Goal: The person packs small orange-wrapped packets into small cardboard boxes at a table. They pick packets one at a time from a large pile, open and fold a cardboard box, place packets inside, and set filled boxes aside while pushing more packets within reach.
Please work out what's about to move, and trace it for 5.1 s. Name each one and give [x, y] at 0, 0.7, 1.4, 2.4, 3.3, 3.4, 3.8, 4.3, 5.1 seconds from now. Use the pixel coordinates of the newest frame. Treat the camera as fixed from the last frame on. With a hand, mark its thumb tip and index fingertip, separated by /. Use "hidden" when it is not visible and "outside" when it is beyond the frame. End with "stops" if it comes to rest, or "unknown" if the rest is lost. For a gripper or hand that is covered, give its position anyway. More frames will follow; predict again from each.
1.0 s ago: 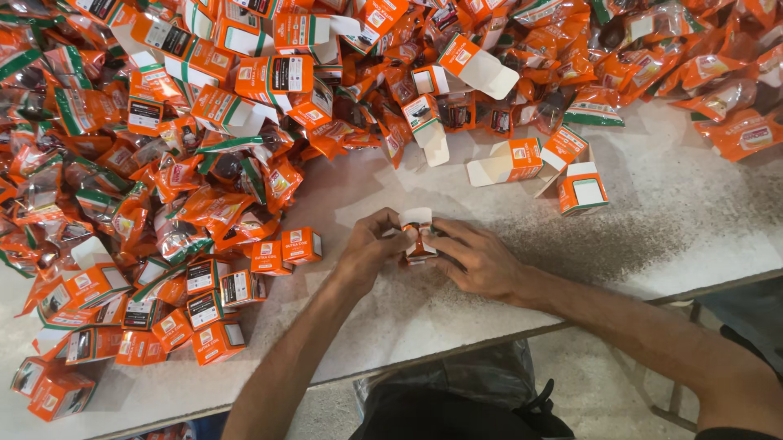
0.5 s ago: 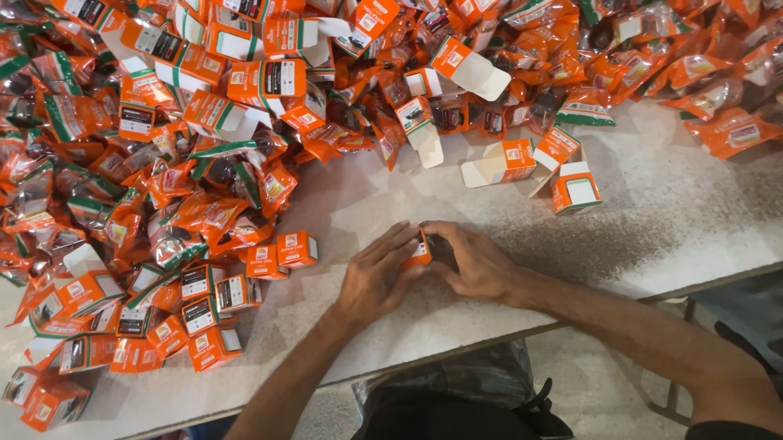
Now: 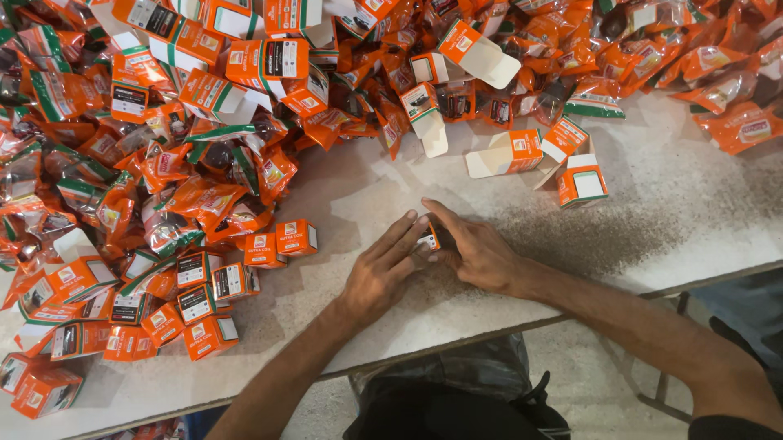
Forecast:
small orange cardboard box: [427, 236] [310, 252] stops
small orange cardboard box: [422, 109] [416, 119] [438, 214] [417, 219] [425, 231] [425, 227] [426, 224] [379, 236] [290, 259]
small orange cardboard box: [516, 150] [516, 150] [516, 150] [516, 150] [516, 150] [516, 150] [516, 150] [497, 151] [438, 215]
orange and green packet: [391, 125] [391, 125] [373, 194] [414, 220] hidden hidden hidden hidden hidden
left hand: [414, 263]/[420, 252] [382, 200]/[386, 176] [380, 213]/[369, 186] [418, 214]/[408, 211] [417, 246]/[425, 220] [423, 242]/[424, 221] [423, 250]/[426, 234] [307, 264]/[294, 242] [335, 160]/[326, 153]
right hand: [439, 257]/[427, 199] [437, 120]/[429, 102] [433, 237]/[438, 187] [432, 249]/[435, 195] [438, 244]/[440, 215] [435, 244]/[440, 214] [434, 244]/[440, 215] [497, 172]/[518, 121] [438, 237]/[439, 197]

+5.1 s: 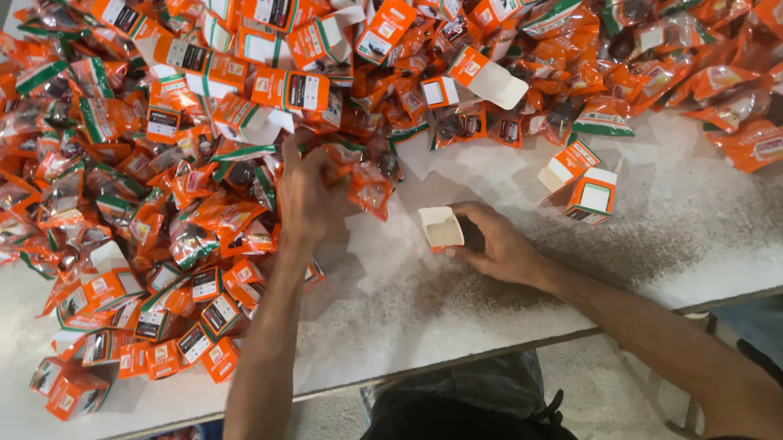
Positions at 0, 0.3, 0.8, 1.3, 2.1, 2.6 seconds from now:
small orange cardboard box: [444, 231] [465, 234] [454, 247] [430, 238] [433, 243] [438, 248]
orange and green packet: [335, 160] [448, 250] [444, 248] [428, 238] [434, 246] hidden
left hand: [349, 177]/[341, 170] [420, 263]/[429, 240] [435, 246]/[440, 228] [431, 230]/[421, 227] [433, 234]/[430, 232] [437, 269]/[435, 240]
right hand: [449, 253]/[451, 213] [458, 258]/[452, 224] [450, 266]/[447, 228] [443, 266]/[449, 221] [446, 266]/[448, 241] [448, 268]/[453, 236]

